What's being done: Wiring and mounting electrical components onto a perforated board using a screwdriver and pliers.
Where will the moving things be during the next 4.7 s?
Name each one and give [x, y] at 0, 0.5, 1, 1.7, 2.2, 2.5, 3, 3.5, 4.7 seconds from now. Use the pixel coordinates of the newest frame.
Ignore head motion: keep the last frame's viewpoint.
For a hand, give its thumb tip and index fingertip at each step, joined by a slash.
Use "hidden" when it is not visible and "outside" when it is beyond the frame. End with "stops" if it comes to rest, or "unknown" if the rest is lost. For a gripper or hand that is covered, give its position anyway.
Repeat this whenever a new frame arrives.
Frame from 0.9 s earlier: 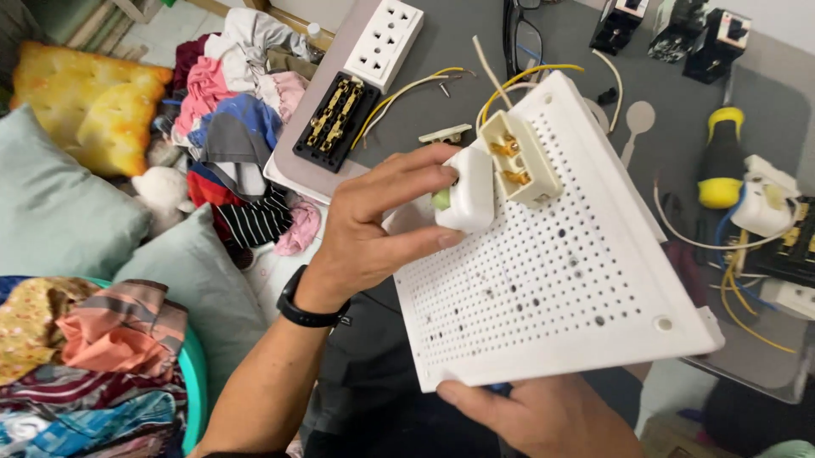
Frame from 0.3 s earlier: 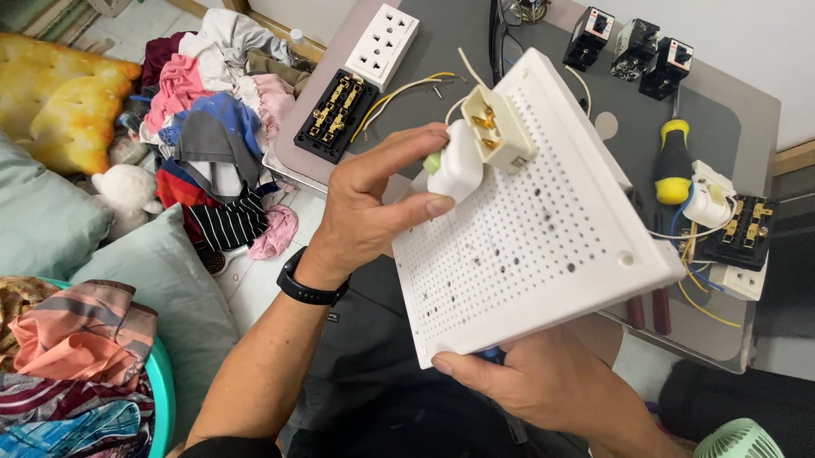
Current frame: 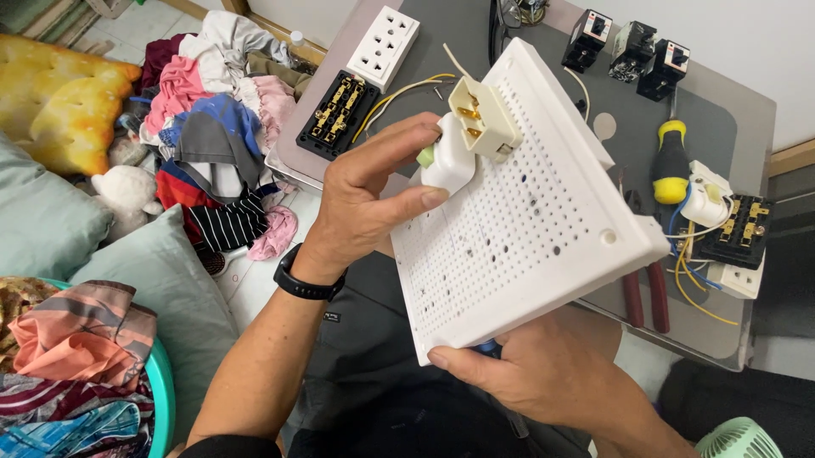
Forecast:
white perforated board with fuse holder: [512, 219] [508, 215] [508, 217] [528, 225] [543, 231] [541, 227] [545, 238] [528, 258] [539, 248]
white switch with green button: [447, 155] [440, 144] [443, 147] [461, 151] [476, 153] [478, 153] [515, 175] [544, 208] [570, 209]
blue-handled screwdriver: [486, 349] [485, 345] [486, 346] [508, 344] [528, 348] [521, 347] [533, 349] [549, 369] [558, 366]
left hand: [441, 197]/[433, 133] [430, 184]/[424, 122] [437, 187]/[432, 123] [462, 186]/[448, 130] [467, 187]/[470, 127] [473, 194]/[472, 129] [516, 211]/[511, 150] [547, 232]/[557, 195] [577, 225]/[574, 191]
right hand: [439, 355]/[443, 318] [435, 354]/[454, 341] [436, 353]/[451, 340] [461, 349]/[462, 307] [480, 352]/[476, 303] [472, 352]/[471, 312] [490, 351]/[494, 291] [505, 345]/[520, 355] [524, 333]/[524, 343]

